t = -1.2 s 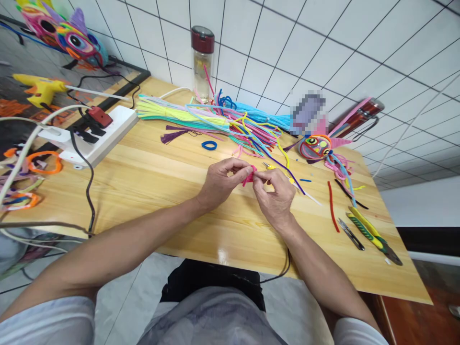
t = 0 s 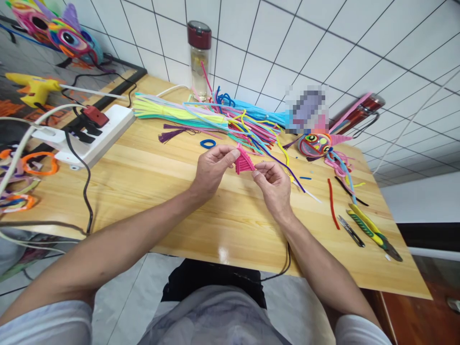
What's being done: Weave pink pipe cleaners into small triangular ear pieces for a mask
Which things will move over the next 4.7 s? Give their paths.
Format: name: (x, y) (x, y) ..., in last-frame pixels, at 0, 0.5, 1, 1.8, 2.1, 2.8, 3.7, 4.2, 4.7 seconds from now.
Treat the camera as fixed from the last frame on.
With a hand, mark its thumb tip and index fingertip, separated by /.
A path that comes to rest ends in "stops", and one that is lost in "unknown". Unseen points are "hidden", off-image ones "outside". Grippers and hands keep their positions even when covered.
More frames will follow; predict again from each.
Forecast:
pink woven pipe-cleaner triangle: (244, 162) (244, 163) (244, 163) (243, 164) (243, 164) (240, 173) (240, 180) (238, 178) (237, 176)
left hand: (243, 152)/(237, 154) (242, 153)/(236, 154) (243, 154)/(237, 156) (244, 153)/(238, 156) (242, 153)/(238, 157) (243, 175)/(246, 172) (238, 175)/(239, 178) (241, 175)/(239, 177) (243, 173)/(241, 177)
right hand: (252, 171)/(254, 169) (251, 171)/(252, 168) (251, 172)/(252, 172) (251, 175)/(251, 175) (251, 174)/(251, 175) (249, 179)/(247, 179) (245, 179)/(246, 177) (249, 179)/(246, 181) (250, 177)/(249, 179)

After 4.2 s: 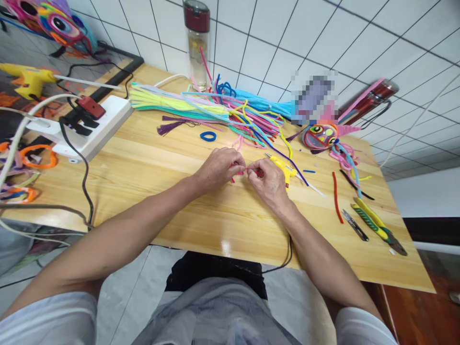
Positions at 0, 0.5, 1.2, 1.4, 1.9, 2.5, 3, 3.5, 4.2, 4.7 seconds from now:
pink woven pipe-cleaner triangle: (239, 172) (238, 169) (239, 167) (238, 167) (238, 168) (236, 169) (247, 160) (253, 160) stops
left hand: (243, 168)/(241, 170) (244, 166)/(242, 170) (244, 163)/(244, 167) (245, 164)/(244, 169) (247, 163)/(245, 166) (234, 174)/(230, 169) (244, 168)/(248, 158) (246, 170)/(256, 154) (254, 169)/(257, 155) (254, 165)/(255, 154)
right hand: (251, 172)/(248, 174) (251, 169)/(250, 172) (253, 168)/(252, 170) (253, 167)/(253, 170) (253, 165)/(255, 169) (256, 162)/(257, 166) (258, 159)/(260, 162) (264, 155)/(265, 159) stops

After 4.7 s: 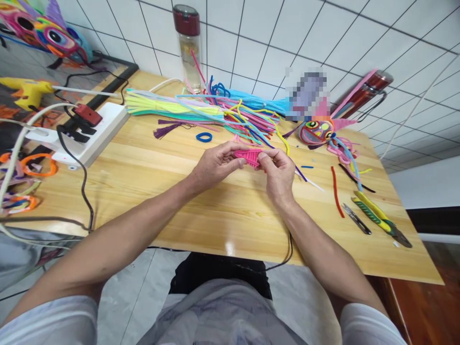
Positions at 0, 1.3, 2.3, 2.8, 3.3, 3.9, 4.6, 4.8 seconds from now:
left hand: (249, 163)/(250, 152) (246, 154)/(248, 146) (243, 150)/(248, 143) (246, 154)/(249, 146) (244, 154)/(247, 146) (244, 154)/(247, 144) (250, 161)/(253, 156) (249, 159)/(253, 155)
right hand: (259, 153)/(259, 156) (257, 155)/(256, 145) (258, 153)/(259, 156) (255, 154)/(257, 157) (252, 155)/(254, 157) (252, 156)/(253, 157) (253, 160)/(247, 157) (254, 160)/(245, 157)

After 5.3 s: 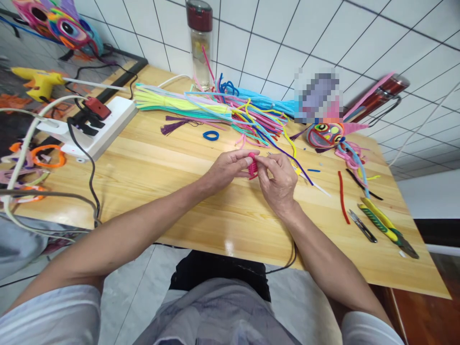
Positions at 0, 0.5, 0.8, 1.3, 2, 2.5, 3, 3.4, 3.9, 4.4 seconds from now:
pink woven pipe-cleaner triangle: (252, 166) (251, 167) (250, 167) (248, 170) (249, 163) (246, 155) (248, 155) stops
left hand: (256, 160)/(259, 154) (256, 161)/(258, 159) (255, 160)/(257, 160) (256, 159)/(257, 160) (252, 151)/(252, 151) (244, 140)/(244, 141) (246, 141)/(247, 142) stops
right hand: (261, 162)/(251, 157) (258, 162)/(250, 158) (257, 162)/(248, 158) (256, 163)/(247, 159) (258, 159)/(257, 153) (254, 160)/(256, 166) (251, 162)/(253, 167) (252, 162)/(254, 168) stops

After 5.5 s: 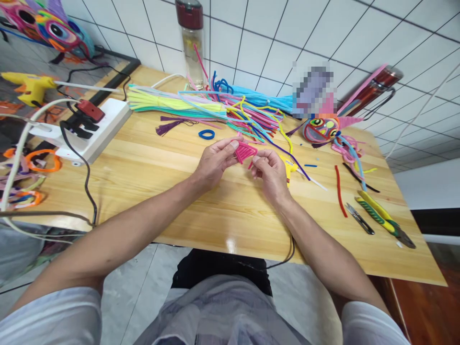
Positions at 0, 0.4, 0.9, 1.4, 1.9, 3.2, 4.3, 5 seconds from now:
pink woven pipe-cleaner triangle: (245, 151) (245, 155) (244, 156) (243, 156) (241, 157) (246, 164) (245, 156) (240, 161)
left hand: (241, 141)/(242, 139) (242, 144)/(243, 143) (242, 143)/(243, 144) (242, 145)/(244, 144) (244, 150)/(247, 145) (251, 160)/(250, 162) (246, 153)/(249, 147) (243, 151)/(243, 159)

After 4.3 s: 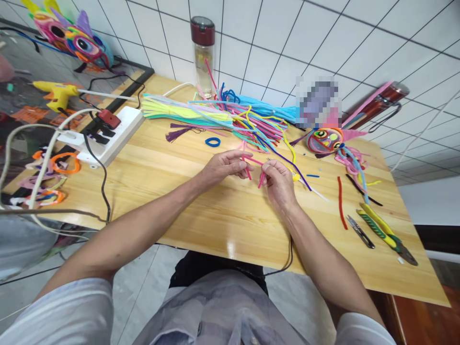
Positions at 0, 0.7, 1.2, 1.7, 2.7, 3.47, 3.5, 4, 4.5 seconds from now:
pink woven pipe-cleaner triangle: (248, 166) (243, 170) (242, 174) (244, 166) (245, 168) (240, 167) (240, 167) (248, 162) (256, 161)
left hand: (249, 165)/(252, 157) (247, 162)/(246, 169) (246, 170)/(242, 173) (242, 159)/(238, 166) (244, 165)/(239, 170) (232, 169)/(234, 161) (232, 169)/(234, 162) (237, 161)/(241, 158) (251, 157)/(243, 158)
right hand: (261, 167)/(263, 171) (259, 166)/(260, 170) (254, 170)/(253, 169) (258, 167)/(258, 158) (256, 165)/(261, 151) (262, 163)/(261, 165) (261, 163)/(261, 165) (278, 158)/(278, 157) (291, 169)/(291, 168)

